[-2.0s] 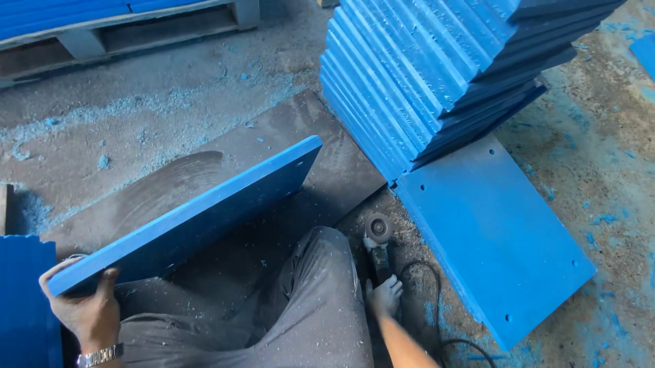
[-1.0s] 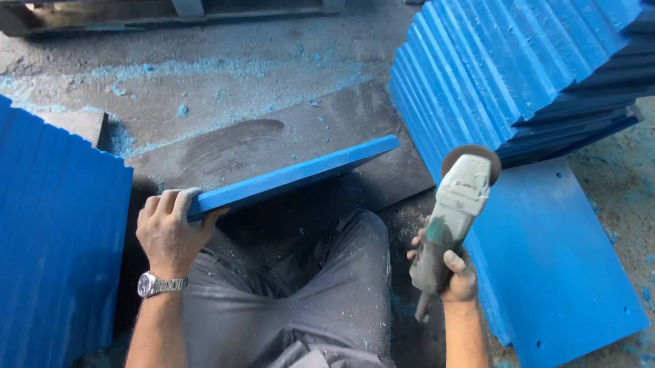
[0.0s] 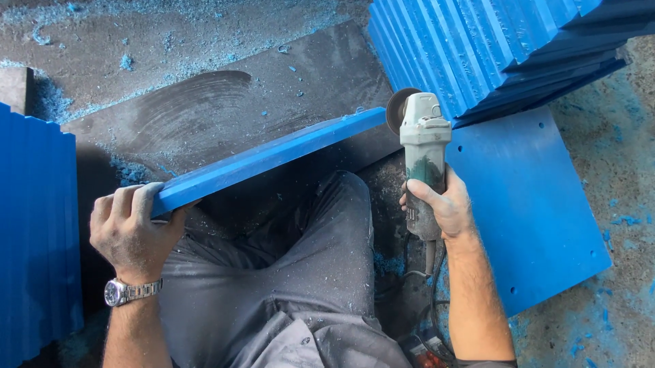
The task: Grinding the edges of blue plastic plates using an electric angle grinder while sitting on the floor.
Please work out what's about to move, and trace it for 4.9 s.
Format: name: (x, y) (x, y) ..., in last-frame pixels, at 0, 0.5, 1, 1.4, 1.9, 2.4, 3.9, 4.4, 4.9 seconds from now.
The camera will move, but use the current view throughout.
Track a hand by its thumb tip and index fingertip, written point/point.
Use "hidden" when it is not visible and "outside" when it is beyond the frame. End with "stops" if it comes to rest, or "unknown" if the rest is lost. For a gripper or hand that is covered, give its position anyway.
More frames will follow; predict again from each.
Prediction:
blue plastic plate: (274, 156) (275, 156) (279, 156) (279, 155) (244, 162) (241, 156) (258, 155) (252, 155) (260, 156)
electric angle grinder: (425, 164) (374, 179) (383, 180) (415, 171) (405, 175) (301, 204) (219, 235) (265, 220) (270, 222)
left hand: (181, 201)/(157, 193) (185, 200)/(157, 192) (188, 202)/(162, 196) (183, 201)/(161, 194) (190, 188)/(108, 185) (185, 189)/(119, 186) (178, 199)/(141, 192) (177, 198)/(139, 191) (183, 198)/(147, 189)
right hand: (412, 184)/(416, 169) (370, 211)/(376, 187) (371, 212)/(380, 188) (402, 192)/(408, 173) (394, 197)/(399, 177) (297, 239)/(306, 204) (223, 277)/(232, 223) (259, 260)/(270, 223) (262, 266)/(271, 230)

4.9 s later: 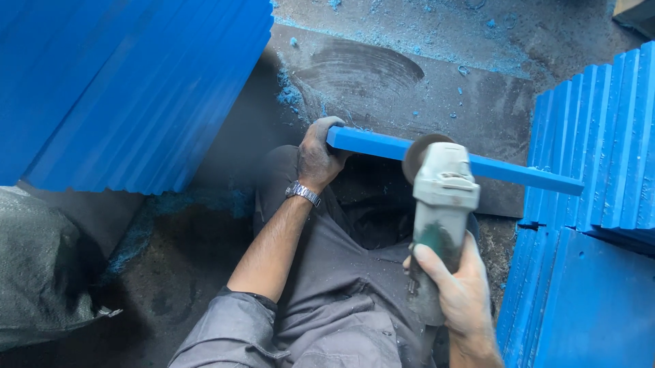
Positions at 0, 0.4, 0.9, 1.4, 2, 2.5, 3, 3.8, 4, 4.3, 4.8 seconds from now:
blue plastic plate: (450, 160) (448, 160) (451, 154) (456, 159) (441, 170) (466, 148) (482, 112) (494, 155) (476, 151) stops
electric angle grinder: (441, 223) (409, 233) (388, 221) (387, 225) (590, 284) (608, 325) (582, 345) (631, 294) (633, 289) (606, 275) (585, 266)
left hand: (353, 146)/(340, 122) (353, 146)/(338, 121) (353, 140)/(332, 115) (356, 144)/(340, 120) (358, 146)/(344, 132) (393, 129)/(383, 104) (577, 150)/(614, 132) (442, 145)/(412, 93) (419, 142)/(396, 94) (419, 139)/(396, 105) (418, 143)/(401, 108)
right hand: (415, 253)/(428, 228) (404, 255)/(397, 229) (380, 238)/(376, 210) (382, 235)/(375, 215) (609, 281)/(570, 265) (629, 328)/(590, 305) (596, 354)/(571, 323) (639, 307)/(607, 272) (639, 300)/(612, 265) (597, 283)/(587, 253) (576, 278)/(558, 250)

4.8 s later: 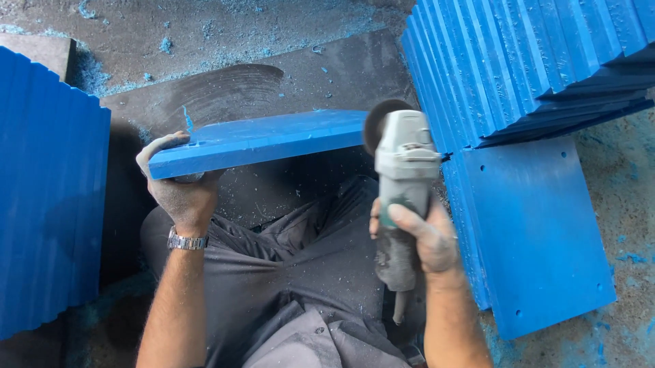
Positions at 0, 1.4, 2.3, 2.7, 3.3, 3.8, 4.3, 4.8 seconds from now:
blue plastic plate: (281, 138) (293, 141) (288, 141) (291, 141) (297, 142) (299, 150) (299, 96) (268, 137)
electric angle grinder: (403, 194) (253, 224) (269, 225) (253, 230) (223, 265) (461, 220) (492, 244) (474, 257)
left hand: (231, 157)/(176, 141) (219, 156)/(172, 137) (226, 156)/(176, 138) (225, 156)/(178, 137) (218, 160)/(191, 145) (227, 167)/(199, 152) (237, 104)/(205, 81) (377, 93)/(375, 70)
right hand: (392, 212)/(386, 189) (241, 253)/(249, 214) (250, 246)/(258, 215) (239, 254)/(246, 223) (208, 289)/(216, 250) (473, 212)/(445, 211) (502, 237)/(478, 233) (482, 247)/(459, 242)

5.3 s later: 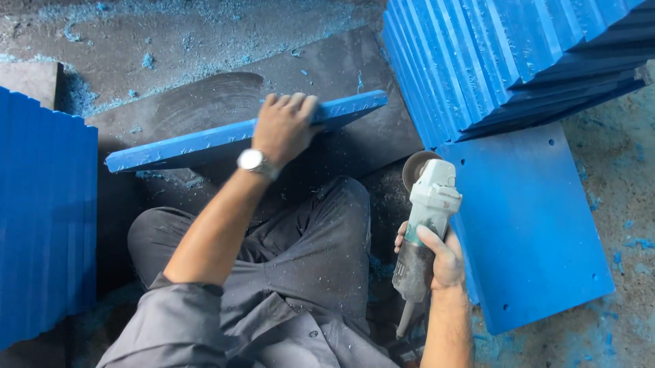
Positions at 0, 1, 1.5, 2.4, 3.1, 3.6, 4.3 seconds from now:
electric angle grinder: (425, 227) (409, 153) (387, 158) (374, 164) (307, 186) (244, 203) (237, 204)
left hand: (320, 128)/(309, 107) (159, 180)/(117, 171) (162, 182)/(120, 174) (164, 180)/(117, 171) (167, 180)/(121, 173) (170, 177)/(121, 170) (166, 182)/(122, 175)
right hand: (421, 231)/(414, 214) (394, 159)/(396, 149) (370, 166)/(376, 155) (356, 173)/(362, 161) (287, 202)/(298, 180) (231, 221)/(251, 189) (216, 225)/(237, 194)

